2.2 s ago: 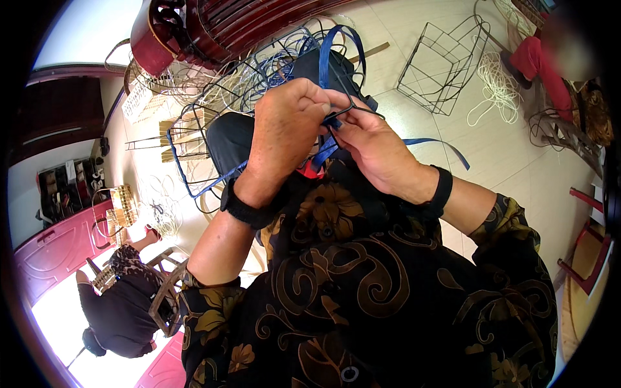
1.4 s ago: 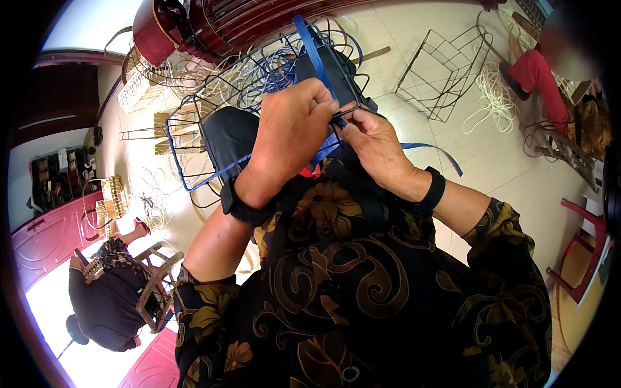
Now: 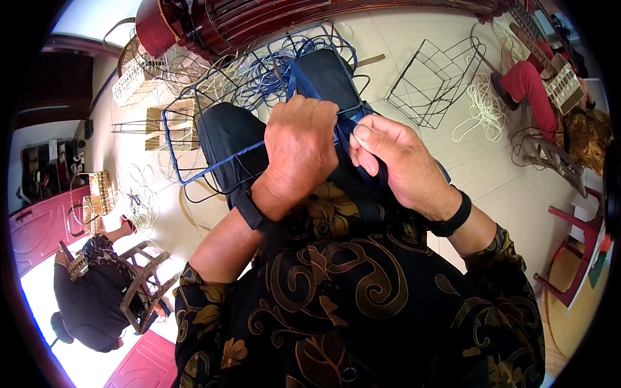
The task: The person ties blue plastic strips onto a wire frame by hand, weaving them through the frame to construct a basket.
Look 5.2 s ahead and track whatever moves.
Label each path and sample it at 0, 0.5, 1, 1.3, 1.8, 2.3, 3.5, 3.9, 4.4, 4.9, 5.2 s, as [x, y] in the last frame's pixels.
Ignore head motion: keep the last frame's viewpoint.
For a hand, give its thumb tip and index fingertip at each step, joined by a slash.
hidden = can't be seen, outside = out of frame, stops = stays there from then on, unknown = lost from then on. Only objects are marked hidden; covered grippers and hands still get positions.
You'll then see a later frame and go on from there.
black wire basket frame with blue-wrapped rim: [254, 102] [252, 103] [251, 102] [252, 103] [255, 97] [248, 95] [264, 79] [271, 86] [268, 94] [275, 90] [274, 92]
blue plastic strip: [354, 131] [358, 131] [386, 147] [353, 65] [358, 43] [391, 102] [378, 98] [382, 98] [342, 45] [327, 41] [333, 51]
left hand: [327, 120]/[332, 113] [323, 124]/[333, 110] [330, 125]/[331, 119] [334, 118]/[323, 121] [332, 112]/[321, 113] [327, 109]/[327, 105] [297, 119]/[303, 108] [325, 122]/[332, 107] [330, 114]/[334, 112] [333, 114]/[342, 114] [331, 114]/[339, 117]
right hand: [359, 130]/[354, 150] [363, 124]/[354, 145] [362, 92]/[346, 111] [383, 41]/[360, 55] [461, 4]/outside [350, 109]/[352, 98] [342, 90]/[339, 87] [341, 88]/[346, 87] [383, 60]/[385, 74] [345, 128]/[333, 113] [354, 130]/[353, 140]

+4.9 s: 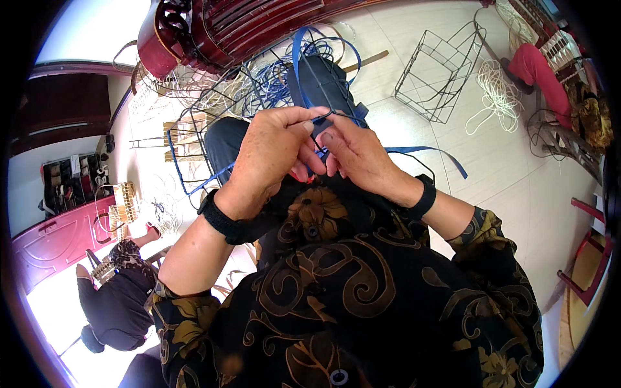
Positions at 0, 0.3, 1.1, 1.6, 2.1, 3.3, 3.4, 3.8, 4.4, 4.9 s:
black wire basket frame with blue-wrapped rim: [254, 109] [254, 110] [246, 112] [250, 113] [250, 113] [249, 101] [249, 102] [246, 104] [242, 104] [247, 108]
blue plastic strip: [298, 53] [306, 62] [347, 138] [367, 161] [366, 161] [369, 75] [364, 86] [336, 112] [373, 91] [319, 66]
left hand: [310, 124]/[323, 122] [309, 125]/[320, 125] [294, 129]/[299, 113] [311, 127]/[319, 116] [311, 130]/[318, 115] [315, 110]/[311, 119] [315, 110]/[311, 119] [318, 114]/[319, 108] [319, 108]/[315, 108] [316, 119]/[319, 108]
right hand: [327, 136]/[316, 122] [337, 136]/[338, 146] [367, 154]/[376, 158] [390, 194]/[404, 194] [391, 193]/[403, 202] [400, 60]/[391, 54] [389, 68]/[389, 62] [346, 145]/[353, 133] [321, 97]/[318, 79] [316, 73]/[334, 80]

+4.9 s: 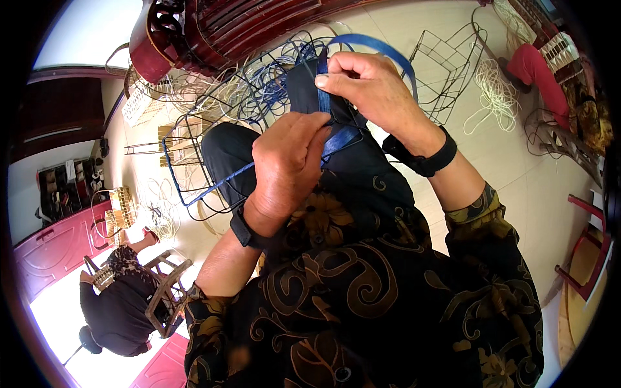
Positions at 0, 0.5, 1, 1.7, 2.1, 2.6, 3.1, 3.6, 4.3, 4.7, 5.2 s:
black wire basket frame with blue-wrapped rim: [247, 118] [249, 119] [256, 119] [251, 121] [250, 121] [249, 121] [246, 120] [243, 122] [247, 114] [242, 124] [236, 126]
blue plastic strip: [324, 73] [322, 81] [327, 69] [317, 71] [320, 84] [363, 139] [375, 139] [405, 28] [316, 62] [328, 57] [312, 70]
left hand: [320, 129]/[324, 118] [320, 132]/[325, 119] [322, 132]/[325, 126] [325, 130]/[325, 137] [325, 131]/[328, 130] [318, 134]/[329, 121] [324, 133]/[329, 121] [340, 118]/[319, 127] [323, 103]/[315, 123] [322, 99]/[310, 111] [325, 129]/[316, 110]
right hand: [321, 81]/[339, 88] [332, 73]/[342, 82] [348, 152]/[343, 127] [334, 148]/[323, 129] [340, 144]/[335, 153] [385, 147]/[393, 147] [395, 138]/[406, 167] [502, 0]/[481, 15] [341, 113]/[335, 122] [332, 117]/[337, 128] [328, 112]/[344, 125]

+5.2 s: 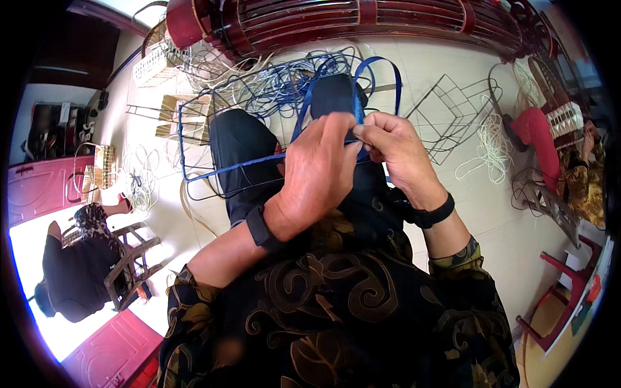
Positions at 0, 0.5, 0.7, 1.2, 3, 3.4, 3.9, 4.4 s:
black wire basket frame with blue-wrapped rim: [268, 114] [277, 111] [278, 110] [278, 111] [281, 114] stops
blue plastic strip: [356, 85] [355, 85] [354, 85] [353, 85] [352, 78] [340, 90] [346, 95] [377, 163]
left hand: [352, 142]/[351, 123] [351, 147]/[358, 138] [350, 152]/[367, 138] [352, 152]/[368, 136] [357, 150]/[357, 140] [355, 144]/[351, 140] [355, 144]/[345, 148] [347, 149]/[353, 136]
right hand: [357, 127]/[369, 143] [357, 124]/[355, 139] [358, 123]/[343, 136] [357, 119]/[336, 128] [367, 143]/[372, 155] [391, 136]/[394, 138] [361, 178]/[369, 159] [391, 177]/[398, 176]

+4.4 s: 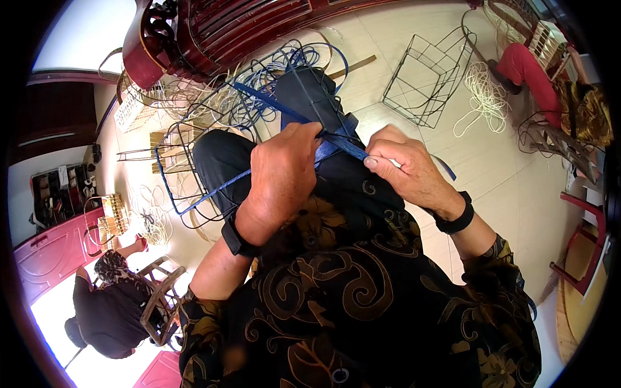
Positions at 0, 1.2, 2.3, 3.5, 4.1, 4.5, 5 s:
black wire basket frame with blue-wrapped rim: [243, 129] [237, 134] [231, 145] [240, 132] stops
blue plastic strip: [349, 148] [377, 166] [403, 187] [391, 177] [337, 144] stops
left hand: [314, 143]/[316, 129] [323, 137]/[316, 139] [306, 167]/[314, 158] [318, 131]/[311, 138] [315, 132]/[310, 138] [307, 141]/[314, 132] [310, 141]/[314, 132]
right hand: [367, 160]/[376, 156] [397, 181]/[405, 193] [443, 232]/[445, 244] [428, 210]/[427, 193] [345, 153]/[346, 156] [345, 153]/[347, 159] [346, 154]/[349, 161]

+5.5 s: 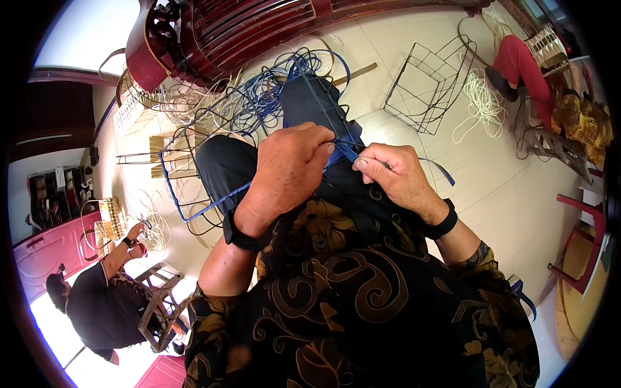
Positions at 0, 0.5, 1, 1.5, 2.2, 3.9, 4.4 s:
black wire basket frame with blue-wrapped rim: [246, 136] [246, 137] [243, 137] [238, 145] [222, 166] [260, 137] [282, 114]
blue plastic strip: [349, 155] [351, 156] [352, 157] [363, 161] [347, 160] hidden hidden
left hand: [329, 148]/[332, 142] [329, 149]/[330, 139] [329, 148]/[330, 138] [339, 161]/[336, 150] [318, 167]/[314, 159] [334, 170]/[346, 175] [326, 172]/[331, 149]
right hand: [358, 163]/[359, 170] [359, 165]/[362, 173] [364, 167]/[363, 177] [373, 174]/[378, 183] [361, 168]/[370, 180] [329, 157]/[332, 158] [356, 173]/[356, 182]

